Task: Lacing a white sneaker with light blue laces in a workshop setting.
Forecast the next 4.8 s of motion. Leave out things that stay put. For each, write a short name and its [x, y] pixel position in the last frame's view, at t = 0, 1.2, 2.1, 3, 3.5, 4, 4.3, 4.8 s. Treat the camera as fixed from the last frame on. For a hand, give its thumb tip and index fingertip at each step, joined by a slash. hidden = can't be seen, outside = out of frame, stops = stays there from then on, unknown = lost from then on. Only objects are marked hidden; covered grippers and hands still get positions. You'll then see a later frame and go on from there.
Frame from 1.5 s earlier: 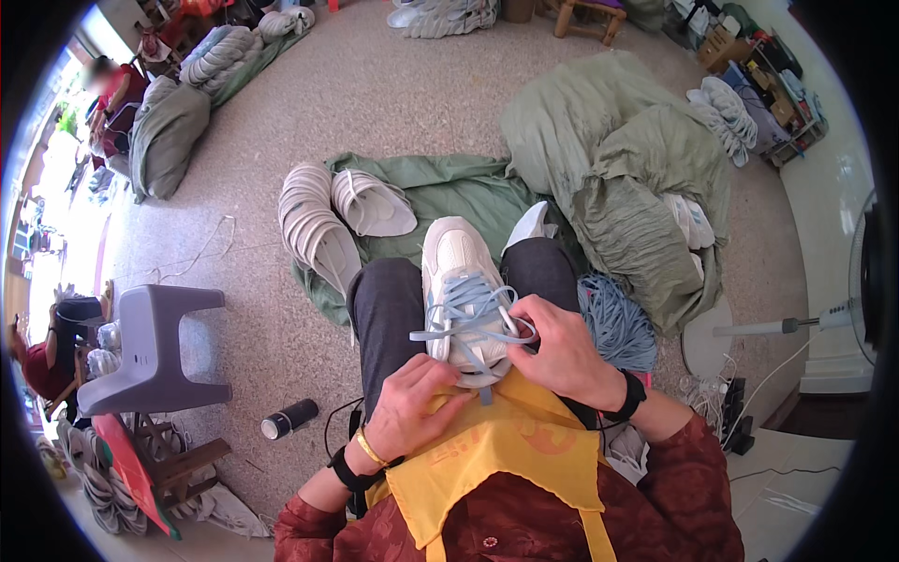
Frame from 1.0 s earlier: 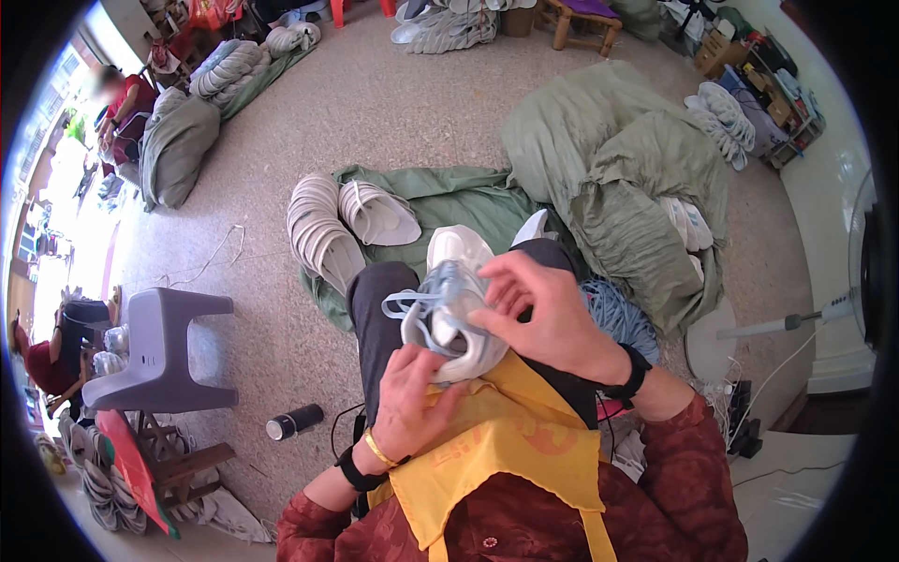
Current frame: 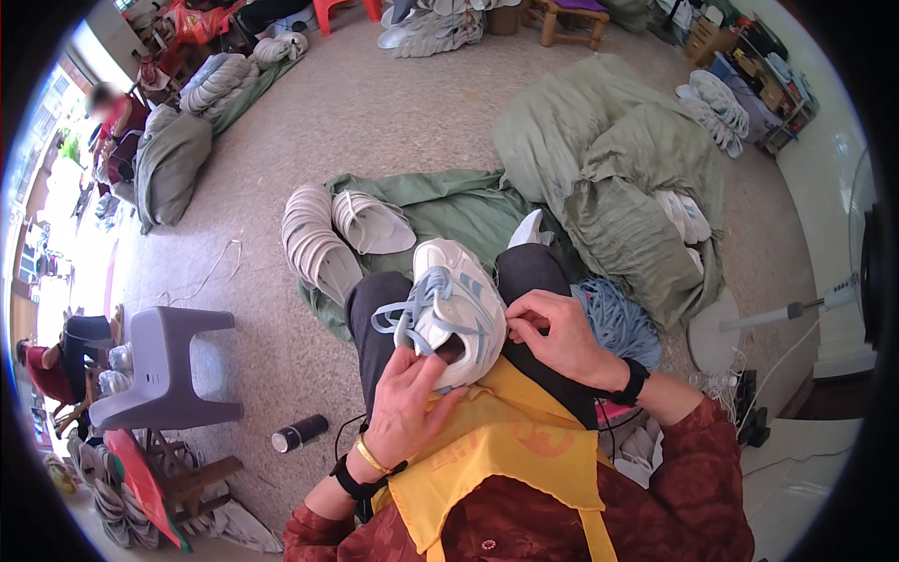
white sneaker upper with light blue laces: [452, 318] [436, 178] [519, 236] [515, 234] [512, 225] stops
left hand: [460, 391]/[451, 360] [407, 228]/[402, 222] [415, 276]/[406, 273] [418, 282]/[407, 273] [422, 295]/[412, 281] [446, 310]/[420, 302] [447, 304]/[424, 300] [459, 334]/[431, 310]
right hand: [512, 323]/[510, 317] [463, 214]/[463, 183] [522, 258]/[518, 257] [502, 264]/[493, 247] [488, 235]/[483, 217] [471, 307]/[485, 278] [467, 310]/[486, 271] [484, 348]/[489, 278]

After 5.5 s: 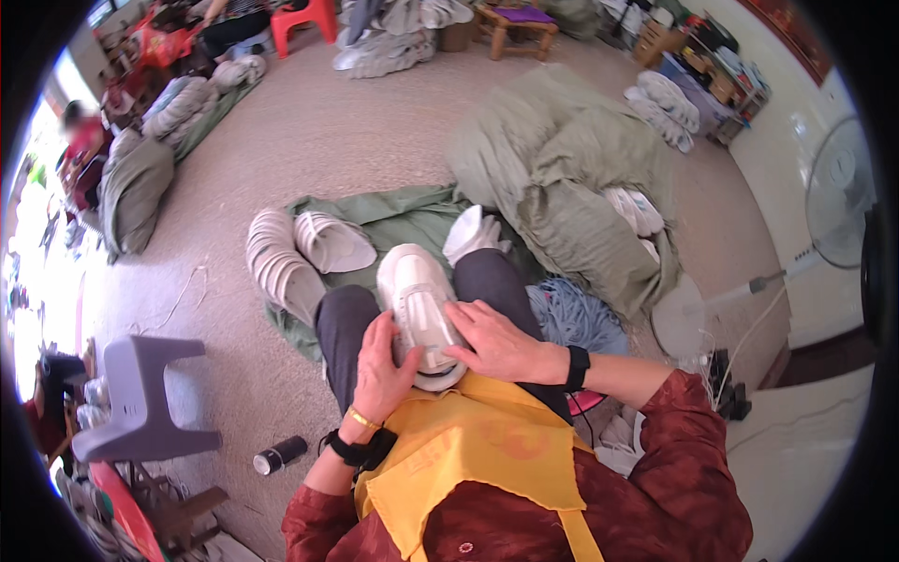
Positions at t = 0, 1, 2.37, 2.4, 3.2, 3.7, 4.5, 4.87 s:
light blue shoelace: hidden [560, 329] [516, 311] [517, 310] [483, 309] [484, 312] [486, 305] [492, 326]
left hand: [413, 348]/[395, 313] [407, 354]/[391, 339] [438, 340]/[434, 336] [449, 339]/[446, 337] [374, 323]/[375, 359] [336, 313]/[362, 330] [444, 351]/[441, 350] [444, 349]/[439, 351]
right hand: [450, 350]/[449, 308] [557, 331]/[560, 330] [471, 349]/[472, 342] [457, 363]/[457, 354] [598, 266]/[596, 268] [642, 284]/[642, 286] [468, 356]/[450, 345] [534, 299]/[534, 287]

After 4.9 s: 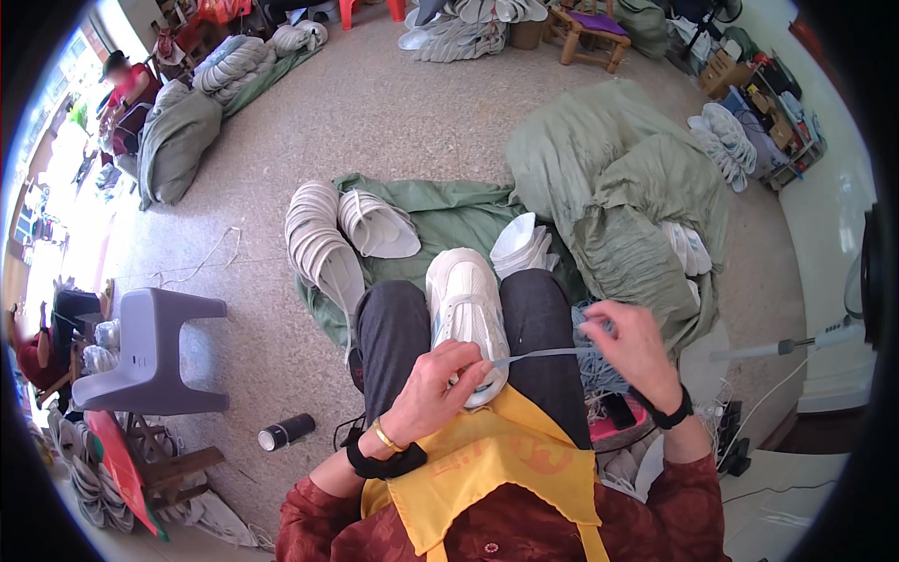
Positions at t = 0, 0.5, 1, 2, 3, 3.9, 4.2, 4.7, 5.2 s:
light blue shoelace: [538, 353] [478, 358] [470, 342] [498, 315] [491, 310] [482, 308] [481, 312] [453, 314] [450, 314]
left hand: [485, 370]/[479, 369] [473, 360]/[461, 357] [457, 350]/[441, 345] [461, 327]/[442, 325] [461, 325]/[443, 325] [458, 317]/[452, 310] [446, 312]/[442, 306] [353, 324]/[352, 323] [369, 326]/[369, 320]
right hand: [584, 331]/[586, 318] [490, 354]/[491, 348] [485, 342]/[490, 336] [486, 313]/[492, 311] [479, 311]/[485, 310] [482, 312]/[493, 306] [486, 318]/[495, 306] [508, 306]/[508, 298] [518, 315]/[519, 310]

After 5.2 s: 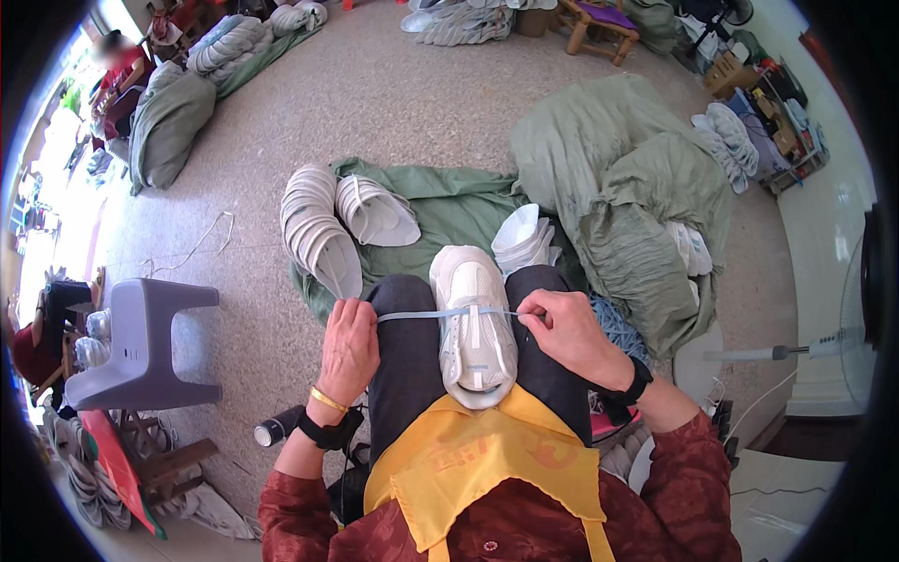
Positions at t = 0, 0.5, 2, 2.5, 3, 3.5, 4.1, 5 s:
light blue shoelace: [457, 312] [469, 310] [476, 311] [466, 315] [482, 308] [471, 309] stops
left hand: [371, 323]/[371, 317] [345, 311]/[342, 311] [74, 375]/[74, 377] [80, 360]/[79, 359] [173, 350]/[174, 354] [410, 379]/[404, 379] [433, 324]/[427, 323] [443, 309]/[435, 309]
right hand: [526, 314]/[528, 310] [588, 304]/[584, 298] [769, 306]/[767, 301] [775, 322]/[778, 321] [703, 290]/[697, 294] [520, 320]/[512, 310] [497, 295]/[501, 286] [495, 300]/[497, 291]

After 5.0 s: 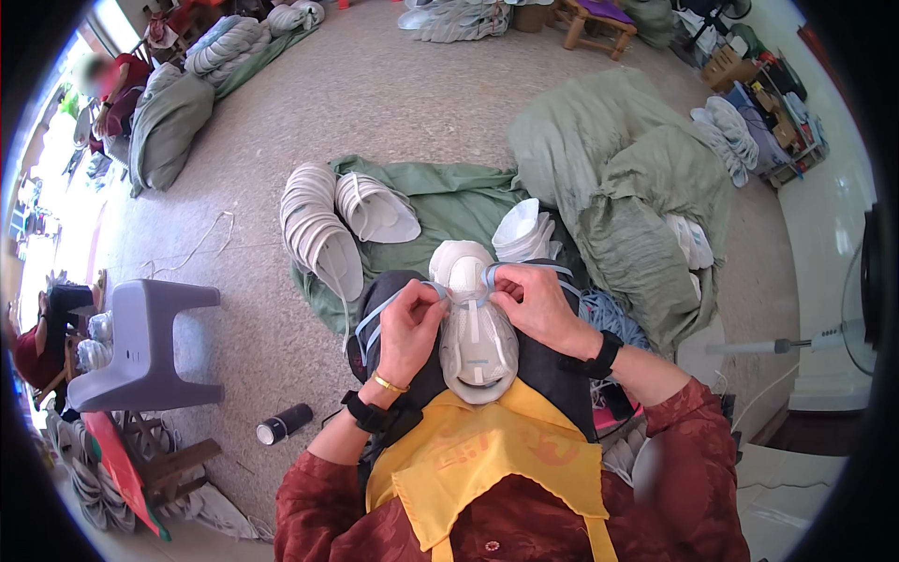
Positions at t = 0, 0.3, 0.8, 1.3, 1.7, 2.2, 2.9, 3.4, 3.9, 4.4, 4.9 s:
left hand: [443, 304]/[436, 304] [446, 297]/[439, 299] [444, 300]/[437, 298] [447, 299]/[438, 295] [447, 299]/[440, 294] [448, 301]/[443, 300] [482, 310]/[456, 284] [479, 312]/[461, 287] [479, 312]/[458, 288] stops

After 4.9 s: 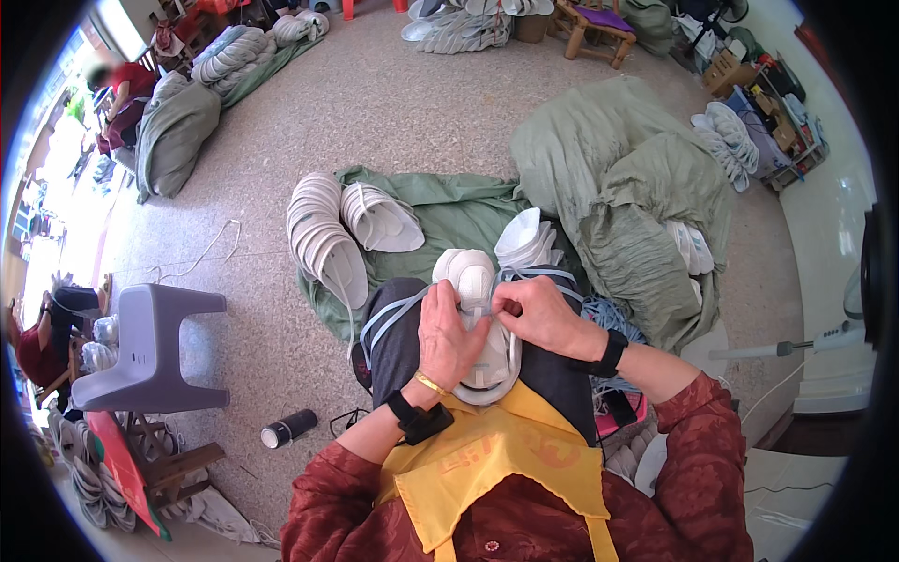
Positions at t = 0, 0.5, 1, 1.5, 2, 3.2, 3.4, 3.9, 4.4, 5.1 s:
white sneaker upper: [479, 327] [478, 330] [474, 332] [473, 329] [473, 327] [473, 308] [469, 313] [480, 296] stops
light blue shoelace: [478, 309] [470, 312] [460, 311] [457, 300] [463, 303] [469, 304] [394, 321] [406, 316] stops
left hand: [482, 319]/[458, 299] [473, 329]/[454, 304] [453, 325]/[451, 301] [451, 321]/[449, 298] [458, 315]/[453, 297] [461, 325]/[462, 305] [467, 328]/[465, 313] [481, 312]/[474, 297] stops
right hand: [501, 310]/[500, 306] [498, 318]/[497, 313] [479, 331]/[475, 326] [466, 316]/[473, 306] [467, 311]/[472, 300] [475, 319]/[479, 311] [476, 324]/[480, 320] [478, 314]/[488, 312] stops

